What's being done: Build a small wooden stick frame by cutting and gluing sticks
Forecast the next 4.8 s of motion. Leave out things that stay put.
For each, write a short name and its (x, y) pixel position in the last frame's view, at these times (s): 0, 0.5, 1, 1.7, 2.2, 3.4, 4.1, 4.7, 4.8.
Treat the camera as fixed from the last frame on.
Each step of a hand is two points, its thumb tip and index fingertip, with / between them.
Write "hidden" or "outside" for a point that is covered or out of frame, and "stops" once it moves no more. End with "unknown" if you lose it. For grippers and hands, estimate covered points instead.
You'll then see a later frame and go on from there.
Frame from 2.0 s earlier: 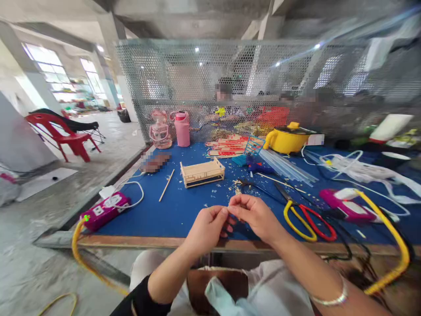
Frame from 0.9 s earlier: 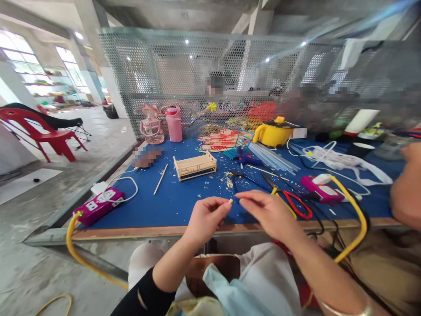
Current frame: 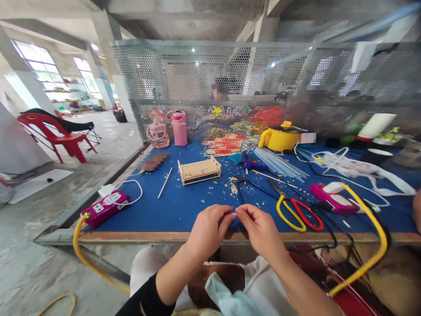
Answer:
scissors with red and yellow handles: (289, 202) (289, 202) (285, 203) (290, 199) (250, 218) (249, 220) (252, 216) (250, 219) (250, 219)
tiny wooden stick piece: (234, 212) (222, 200) (220, 201) (218, 194) (228, 190) (233, 197) (230, 197) (233, 203) (232, 202)
left hand: (235, 215)/(239, 215) (220, 199)/(224, 205) (221, 200)/(222, 205) (219, 194)/(221, 200) (228, 191)/(228, 199) (231, 199)/(233, 204) (233, 199)/(231, 201) (230, 205)/(232, 205) (230, 205)/(232, 206)
right hand: (236, 207)/(235, 217) (285, 202)/(290, 197) (294, 202)/(301, 197) (282, 202)/(275, 197) (248, 240)/(230, 210) (237, 229)/(233, 222) (232, 233)/(238, 206) (229, 243)/(237, 207) (230, 243)/(236, 208)

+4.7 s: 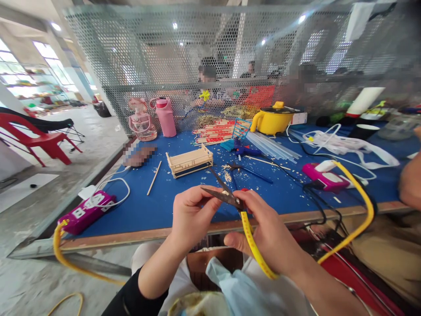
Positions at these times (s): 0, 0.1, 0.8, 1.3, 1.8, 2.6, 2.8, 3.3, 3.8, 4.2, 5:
scissors with red and yellow handles: (243, 213) (242, 214) (236, 143) (233, 154) (231, 152) (222, 162) stops
tiny wooden stick piece: (225, 193) (224, 193) (220, 154) (220, 159) (214, 156) (204, 149) hidden hidden hidden (207, 153) hidden
left hand: (222, 195)/(224, 195) (222, 196)/(224, 197) (220, 157)/(221, 161) (221, 163)/(223, 157) (216, 163)/(221, 160) (200, 152)/(205, 150) (201, 154)/(206, 151) (202, 156)/(207, 153) (203, 154)/(207, 153) (201, 155)/(206, 152) (203, 155)/(206, 156)
right hand: (224, 235)/(230, 197) (224, 235)/(229, 198) (222, 146)/(222, 143) (221, 153)/(220, 149) (218, 156)/(220, 149) (208, 180)/(212, 157) (209, 179)/(214, 156) (208, 180)/(214, 156) (208, 177)/(214, 156) (207, 180)/(214, 155) (209, 177)/(214, 159)

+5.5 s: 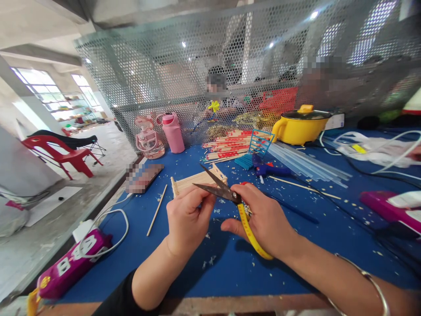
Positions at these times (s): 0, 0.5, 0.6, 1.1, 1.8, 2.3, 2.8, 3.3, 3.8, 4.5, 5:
scissors with red and yellow handles: (240, 206) (294, 203) (330, 226) (326, 225) (334, 226) stops
left hand: (212, 192)/(219, 192) (222, 189)/(222, 190) (224, 191)/(224, 193) (245, 208)/(239, 215) (216, 178)/(215, 182) (215, 189)/(218, 161) (214, 185)/(217, 160) (213, 184)/(219, 161) (214, 188)/(219, 163) stops
right hand: (219, 225)/(227, 193) (280, 212)/(290, 194) (322, 235)/(329, 221) (296, 211)/(288, 197) (223, 184)/(222, 188) (221, 185)/(218, 184) (221, 184)/(217, 182) (222, 185)/(217, 185) (228, 182)/(230, 177) (224, 187)/(226, 181) (224, 191)/(213, 187)

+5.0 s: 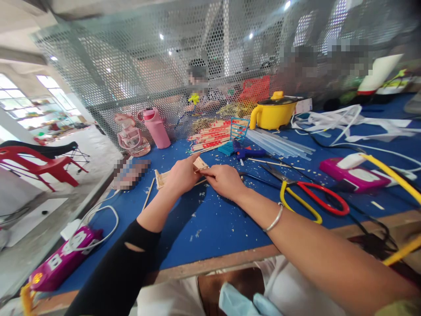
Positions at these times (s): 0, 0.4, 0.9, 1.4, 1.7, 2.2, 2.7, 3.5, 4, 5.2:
blue hot glue gun: (247, 152) (247, 152) (246, 152) (244, 152) (248, 131) (227, 167) (223, 168) (223, 168) (253, 143) (244, 156)
left hand: (199, 172)/(201, 152) (200, 173)/(199, 150) (199, 173)/(200, 153) (199, 173)/(201, 154) (199, 173)/(201, 155) (198, 172)/(202, 173) (197, 173)/(200, 172) (196, 173)/(200, 169) (196, 172)/(200, 163) (199, 173)/(197, 152)
right hand: (207, 175)/(197, 173) (206, 175)/(197, 172) (227, 149)/(225, 148) (244, 155)/(246, 150) (242, 141)/(246, 138) (227, 175)/(223, 174) (221, 177)/(219, 178) (221, 177)/(219, 176) (257, 151)/(250, 134) (197, 170)/(199, 169)

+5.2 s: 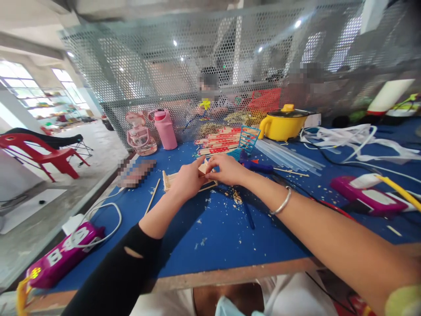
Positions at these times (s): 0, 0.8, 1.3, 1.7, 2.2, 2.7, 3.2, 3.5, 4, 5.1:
wooden stick frame: (190, 177) (190, 177) (190, 177) (190, 177) (190, 177) (189, 180) (203, 171) (217, 191) (205, 187) (198, 186)
left hand: (207, 178)/(206, 157) (200, 181)/(203, 160) (197, 182)/(201, 167) (193, 182)/(201, 167) (192, 180)/(199, 167) (193, 182)/(200, 169) (202, 162)/(195, 163) (213, 182)/(207, 182) (214, 207)/(211, 203) (188, 199)/(189, 176)
right hand: (205, 175)/(207, 174) (211, 168)/(210, 168) (208, 191)/(210, 193) (207, 191)/(211, 189) (206, 190)/(209, 188) (214, 188)/(216, 190) (228, 154)/(228, 155) (228, 158)/(228, 159) (241, 179)/(238, 180) (195, 178)/(199, 183)

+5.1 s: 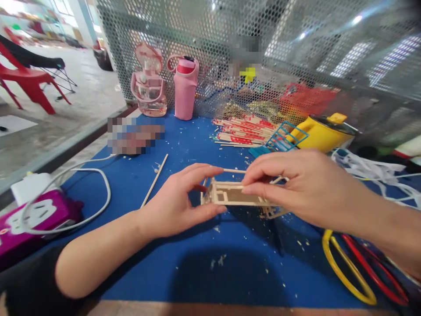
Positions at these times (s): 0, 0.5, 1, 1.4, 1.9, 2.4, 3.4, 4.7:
wooden stick frame: (242, 193) (240, 192) (238, 193) (235, 186) (234, 185) (234, 184) (232, 184) (241, 198)
left hand: (223, 208)/(227, 173) (224, 212)/(226, 174) (228, 218)/(223, 181) (235, 218)/(221, 186) (234, 218)/(221, 185) (234, 218)/(222, 186) (231, 213)/(222, 185) (215, 160)/(211, 128)
right hand: (245, 182)/(246, 190) (239, 184)/(240, 194) (244, 186)/(243, 194) (243, 193)/(249, 205) (238, 193)/(242, 206) (238, 190)/(241, 206) (240, 183)/(247, 202) (251, 175)/(249, 185)

